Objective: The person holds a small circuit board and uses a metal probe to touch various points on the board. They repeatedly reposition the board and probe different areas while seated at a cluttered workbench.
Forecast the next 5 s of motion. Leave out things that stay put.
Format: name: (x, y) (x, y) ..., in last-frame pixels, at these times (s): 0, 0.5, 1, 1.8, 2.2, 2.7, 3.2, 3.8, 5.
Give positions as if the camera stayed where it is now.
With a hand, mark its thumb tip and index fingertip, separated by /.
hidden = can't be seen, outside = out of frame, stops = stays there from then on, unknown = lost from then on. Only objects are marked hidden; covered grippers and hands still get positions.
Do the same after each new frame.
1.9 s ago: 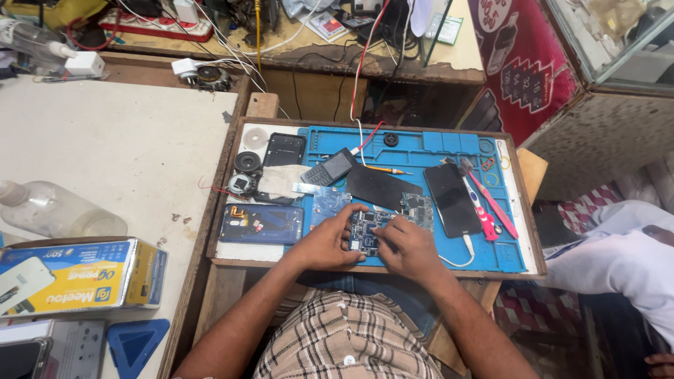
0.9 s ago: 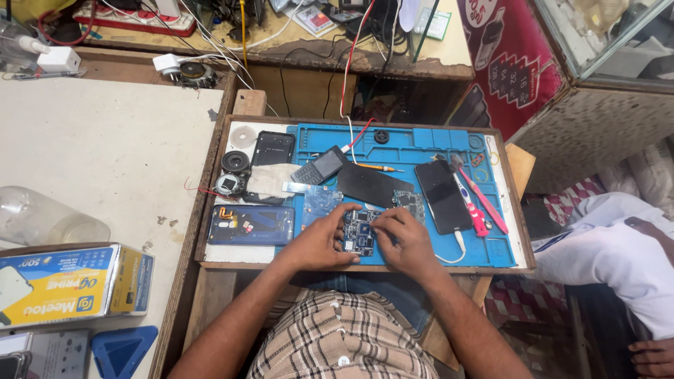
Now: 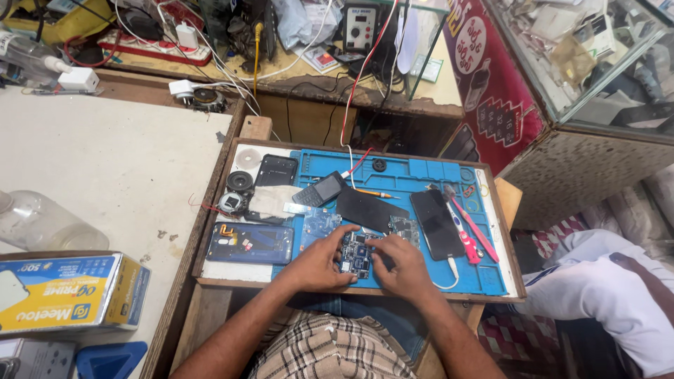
right hand: (376, 257)/(369, 242) (378, 248)/(375, 238) (383, 247)/(383, 242) (373, 254)/(379, 254) (374, 260)/(373, 253) (371, 266)/(371, 260) (372, 261)/(371, 254) stops

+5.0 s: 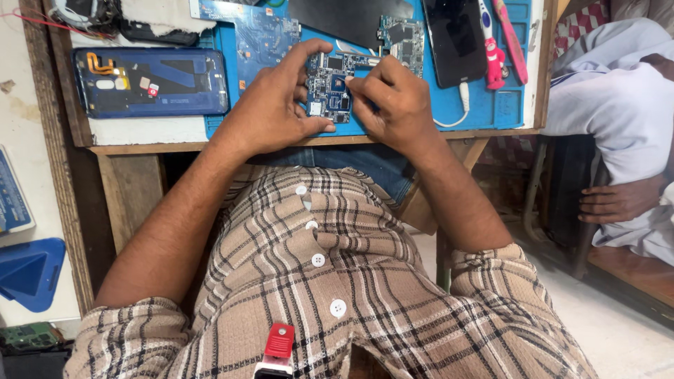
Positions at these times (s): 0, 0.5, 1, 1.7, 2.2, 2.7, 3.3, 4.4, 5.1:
blue L-shaped phone circuit board: (331, 86) (332, 87) (331, 88) (332, 88) (332, 88) (331, 88) (331, 89) (314, 91) (316, 80)
left hand: (332, 129)/(329, 45) (331, 129)/(328, 47) (333, 131)/(329, 46) (334, 130)/(330, 47) (334, 129)/(331, 45) (334, 129)/(330, 45) (333, 130)/(328, 44) (282, 89)/(313, 45) (322, 117)/(312, 43)
right hand: (350, 91)/(352, 84) (349, 95)/(349, 87) (350, 99)/(346, 90) (349, 94)/(348, 88) (353, 97)/(351, 88) (356, 95)/(352, 90) (356, 100)/(355, 93) (373, 79)/(375, 75) (341, 87)/(341, 81)

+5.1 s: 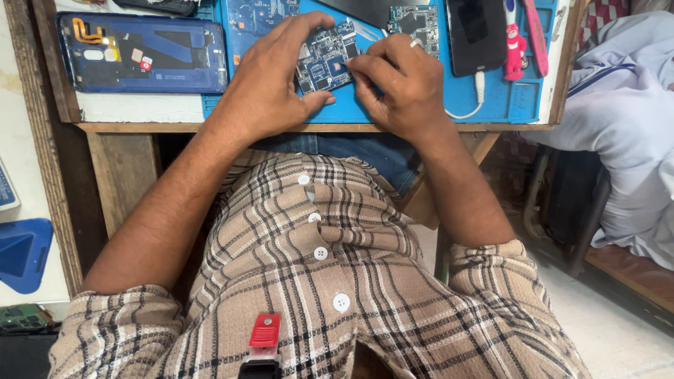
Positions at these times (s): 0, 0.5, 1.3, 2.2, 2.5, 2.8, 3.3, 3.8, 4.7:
blue L-shaped phone circuit board: (327, 60) (326, 58) (325, 60) (336, 49) (343, 50) (347, 50) (337, 44) (326, 62) (328, 63)
left hand: (331, 101)/(327, 19) (332, 100)/(326, 19) (332, 102)/(326, 20) (337, 91)/(327, 3) (345, 90)/(332, 6) (345, 86)/outside (340, 82)/outside (327, 102)/(325, 22) (328, 106)/(325, 25)
right hand: (354, 69)/(355, 64) (354, 70)/(353, 62) (354, 71)/(354, 61) (392, 38)/(392, 16) (394, 45)/(390, 32) (397, 48)/(394, 32) (378, 49)/(382, 41) (351, 72)/(349, 64) (354, 79)/(351, 72)

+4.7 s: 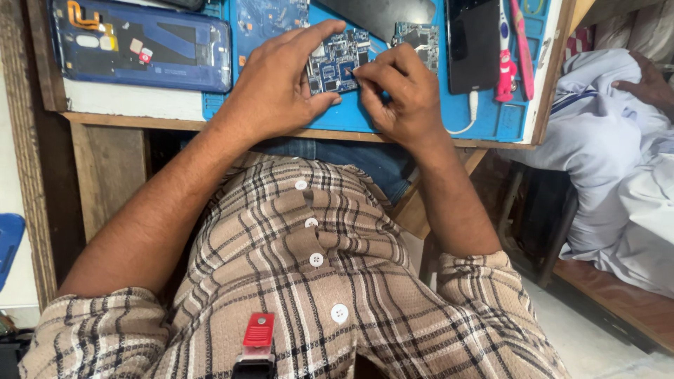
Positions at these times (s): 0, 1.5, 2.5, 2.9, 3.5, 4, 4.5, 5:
blue L-shaped phone circuit board: (338, 63) (340, 63) (346, 63) (343, 60) (335, 54) (339, 33) (338, 41) (345, 62)
small thin metal probe blade: (353, 73) (356, 79) hidden hidden hidden hidden hidden (362, 61)
left hand: (335, 106)/(339, 25) (337, 106)/(341, 19) (340, 107)/(350, 22) (340, 103)/(340, 20) (338, 95)/(324, 14) (357, 79)/outside (333, 55)/(312, 9) (344, 79)/(335, 2)
right hand: (362, 81)/(361, 73) (363, 83)/(363, 73) (410, 50)/(412, 46) (413, 51)/(414, 48) (451, 54)/(453, 48) (432, 103)/(434, 95) (436, 98)/(441, 86) (369, 71)/(369, 55)

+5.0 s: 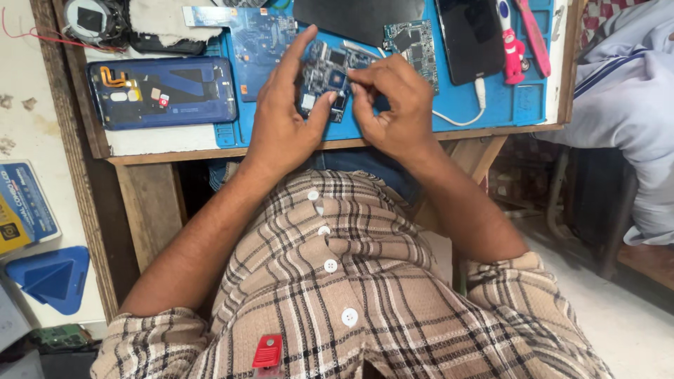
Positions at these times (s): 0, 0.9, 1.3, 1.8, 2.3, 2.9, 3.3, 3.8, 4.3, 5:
blue L-shaped phone circuit board: (329, 79) (328, 85) (327, 83) (327, 85) (327, 84) (329, 85) (329, 86) (330, 85) (321, 76) (315, 64)
small thin metal probe blade: (347, 75) (343, 87) (339, 85) (339, 84) (337, 86) (339, 87) (338, 91) (338, 86) (392, 50) (368, 104)
left hand: (333, 94)/(308, 26) (334, 100)/(321, 38) (333, 102)/(320, 40) (332, 100)/(321, 39) (332, 101)/(320, 40) (335, 104)/(322, 42) (334, 101)/(323, 40) (334, 103)/(321, 42) (328, 91)/(302, 34) (315, 76)/(285, 37)
right hand: (356, 83)/(351, 68) (350, 97)/(347, 87) (348, 99)/(345, 90) (350, 99)/(344, 85) (346, 102)/(345, 93) (349, 105)/(347, 94) (350, 107)/(344, 89) (351, 107)/(344, 89) (399, 64)/(402, 55) (379, 112)/(377, 105)

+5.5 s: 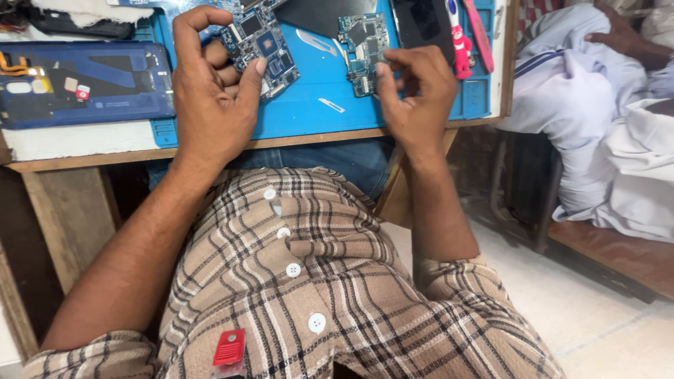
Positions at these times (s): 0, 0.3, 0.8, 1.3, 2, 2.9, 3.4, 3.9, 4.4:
blue L-shaped phone circuit board: (261, 49) (261, 54) (258, 56) (260, 57) (273, 68) (261, 50) (265, 54) (272, 55) (274, 58)
small black square chip: (357, 33) (357, 33) (352, 37) (354, 48) (283, 83) (272, 71) (274, 75) (277, 75) (279, 78)
left hand: (256, 62)/(224, 20) (257, 64)/(224, 21) (258, 66)/(223, 15) (255, 64)/(229, 16) (269, 78)/(258, 24) (274, 87)/(272, 50) (274, 86)/(277, 58) (273, 87)/(277, 64) (275, 89)/(282, 65)
right hand: (380, 63)/(388, 51) (358, 40)/(371, 20) (349, 47)/(361, 33) (354, 50)/(356, 45) (298, 94)/(288, 92) (330, 105)/(328, 102) (329, 111)/(329, 106) (329, 116)/(329, 110) (331, 102)/(339, 99)

